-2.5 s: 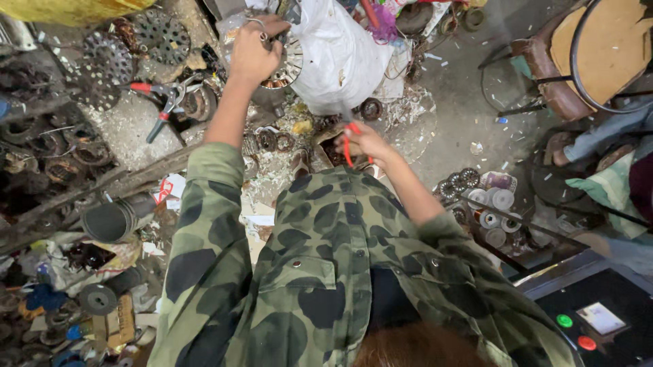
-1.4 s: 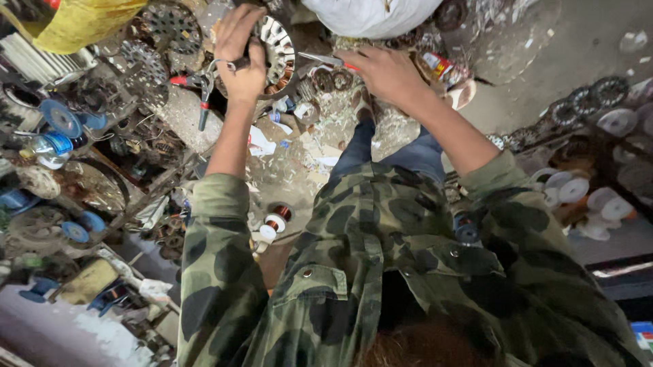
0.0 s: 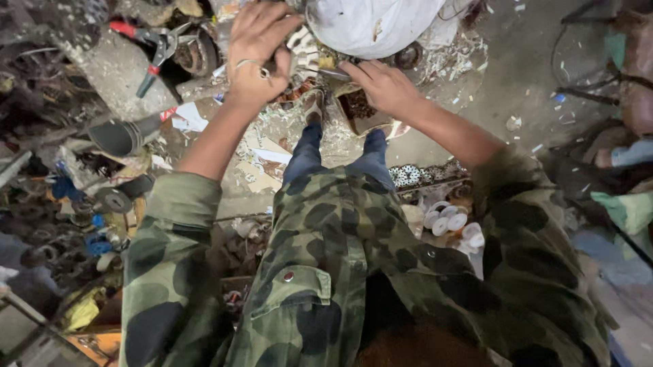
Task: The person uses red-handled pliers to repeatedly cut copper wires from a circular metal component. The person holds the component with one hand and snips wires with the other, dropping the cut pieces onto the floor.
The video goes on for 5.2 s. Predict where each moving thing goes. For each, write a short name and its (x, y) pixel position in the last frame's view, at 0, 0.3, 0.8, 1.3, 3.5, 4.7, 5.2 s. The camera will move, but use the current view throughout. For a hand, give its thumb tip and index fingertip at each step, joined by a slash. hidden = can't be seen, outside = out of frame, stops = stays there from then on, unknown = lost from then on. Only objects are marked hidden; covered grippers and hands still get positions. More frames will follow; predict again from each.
red-handled long-nose pliers: (342, 77) (349, 87) (343, 83) (354, 88) (411, 157) (339, 133) (333, 133)
circular metal stator with shaft and copper windings: (286, 63) (283, 66) (284, 67) (275, 61) (288, 42) (290, 55) (290, 60)
left hand: (280, 51)/(298, 18) (278, 52)/(296, 19) (278, 54)/(295, 20) (279, 59)/(295, 23) (287, 17)/(283, 5) (292, 37)/(289, 27) (292, 45)/(287, 40)
right hand: (368, 85)/(344, 61) (374, 92)/(361, 71) (360, 86)/(346, 65) (349, 102)/(347, 100) (411, 152)/(410, 146) (344, 142)/(333, 134) (337, 144)/(325, 135)

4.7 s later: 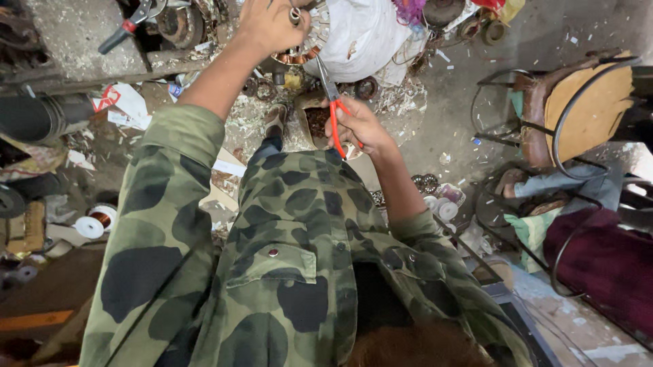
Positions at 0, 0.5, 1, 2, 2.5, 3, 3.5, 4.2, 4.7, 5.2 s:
red-handled long-nose pliers: (335, 104) (331, 101) (332, 99) (330, 85) (334, 88) (343, 88) (393, 193) (387, 182) (380, 195) (363, 212)
circular metal stator with shaft and copper windings: (297, 32) (297, 34) (296, 32) (292, 26) (294, 26) (315, 29) (311, 33) (315, 32) stops
right hand: (339, 110)/(327, 106) (334, 109)/(321, 104) (336, 99)/(335, 83) (332, 92)/(320, 94) (333, 89)/(327, 96) (345, 97)/(337, 101) (392, 181)/(388, 182) (389, 172)/(384, 178) (383, 185)/(381, 188) (366, 202)/(363, 202)

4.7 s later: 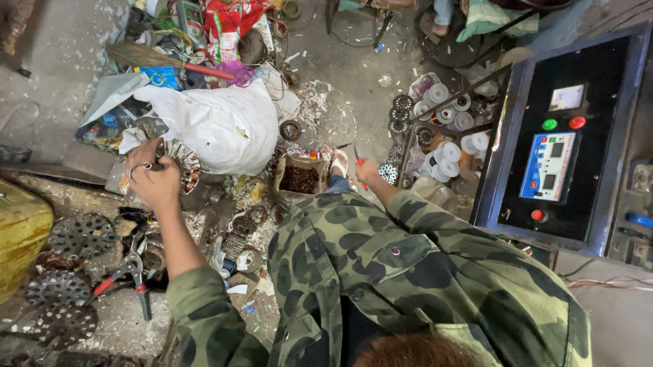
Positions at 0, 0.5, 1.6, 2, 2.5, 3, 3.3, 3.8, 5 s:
red-handled long-nose pliers: (359, 164) (365, 188) (358, 162) (349, 156) (348, 177) (356, 193) (357, 188) (365, 164) (391, 179)
circular metal stator with shaft and copper windings: (174, 168) (174, 168) (168, 167) (168, 165) (169, 167) (170, 164) (167, 167) (162, 161) (158, 159)
left hand: (159, 157)/(158, 139) (157, 161)/(155, 140) (153, 156)/(149, 139) (154, 154)/(149, 138) (156, 155)/(152, 139) (159, 152)/(153, 137) (154, 153)/(149, 138) (150, 152)/(146, 134) (144, 149)/(138, 130)
right hand: (350, 158)/(355, 160) (357, 181)/(357, 183) (349, 158)/(349, 162) (340, 153)/(340, 155) (338, 169)/(338, 171) (349, 187)/(347, 188) (352, 185)/(350, 185) (358, 160)/(356, 162) (384, 170)/(388, 174)

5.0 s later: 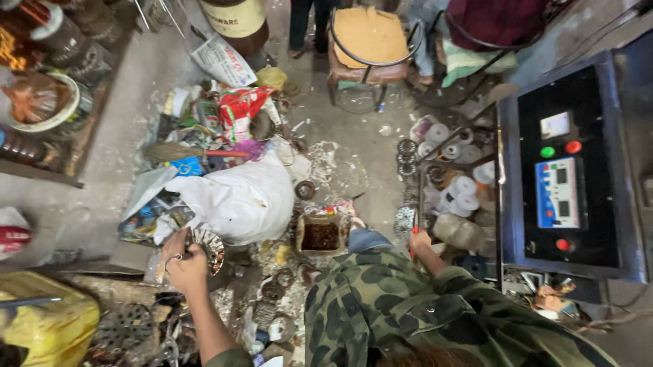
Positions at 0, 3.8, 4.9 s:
red-handled long-nose pliers: (415, 231) (244, 249) (250, 251)
circular metal stator with shaft and copper windings: (201, 253) (202, 269) hidden
left hand: (189, 246)/(184, 230) (202, 253)/(199, 262) unknown
right hand: (406, 225)/(411, 227) (247, 253)/(244, 248) (248, 255)/(245, 246)

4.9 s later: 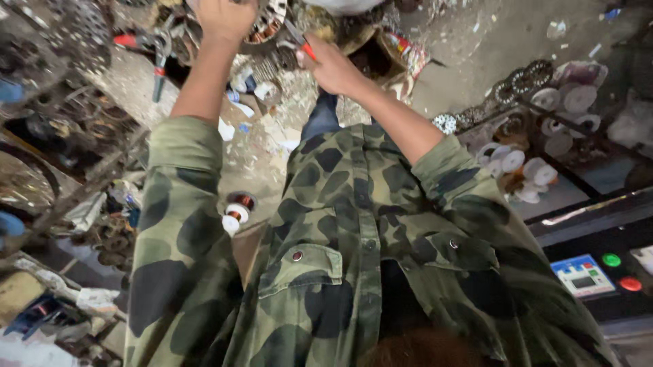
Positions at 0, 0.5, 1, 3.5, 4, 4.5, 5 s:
red-handled long-nose pliers: (305, 47) (348, 65) hidden (297, 86) (295, 81) (308, 80) (324, 66)
circular metal stator with shaft and copper windings: hidden (248, 22) (235, 39) (257, 40) (231, 35) (244, 42) (267, 17)
right hand: (300, 51)/(304, 33) (353, 74)/(353, 61) (400, 115)/(404, 104) (295, 93)/(291, 101) (295, 91)/(297, 79) (303, 85)/(301, 93) (321, 75)/(324, 83)

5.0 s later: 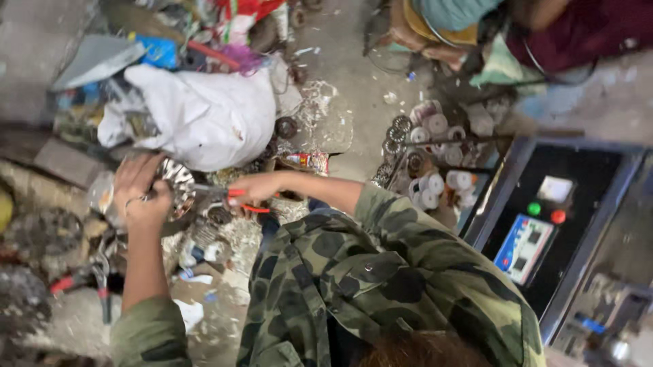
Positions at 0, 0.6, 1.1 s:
red-handled long-nose pliers: (230, 196) (330, 173) (317, 176)
circular metal stator with shaft and copper windings: (166, 190) (144, 202) (158, 187)
left hand: (158, 182)/(159, 159) (129, 191)/(134, 168) (144, 177)/(146, 156)
right hand: (230, 203)/(237, 207) (323, 172)/(322, 172) (312, 183)/(309, 177)

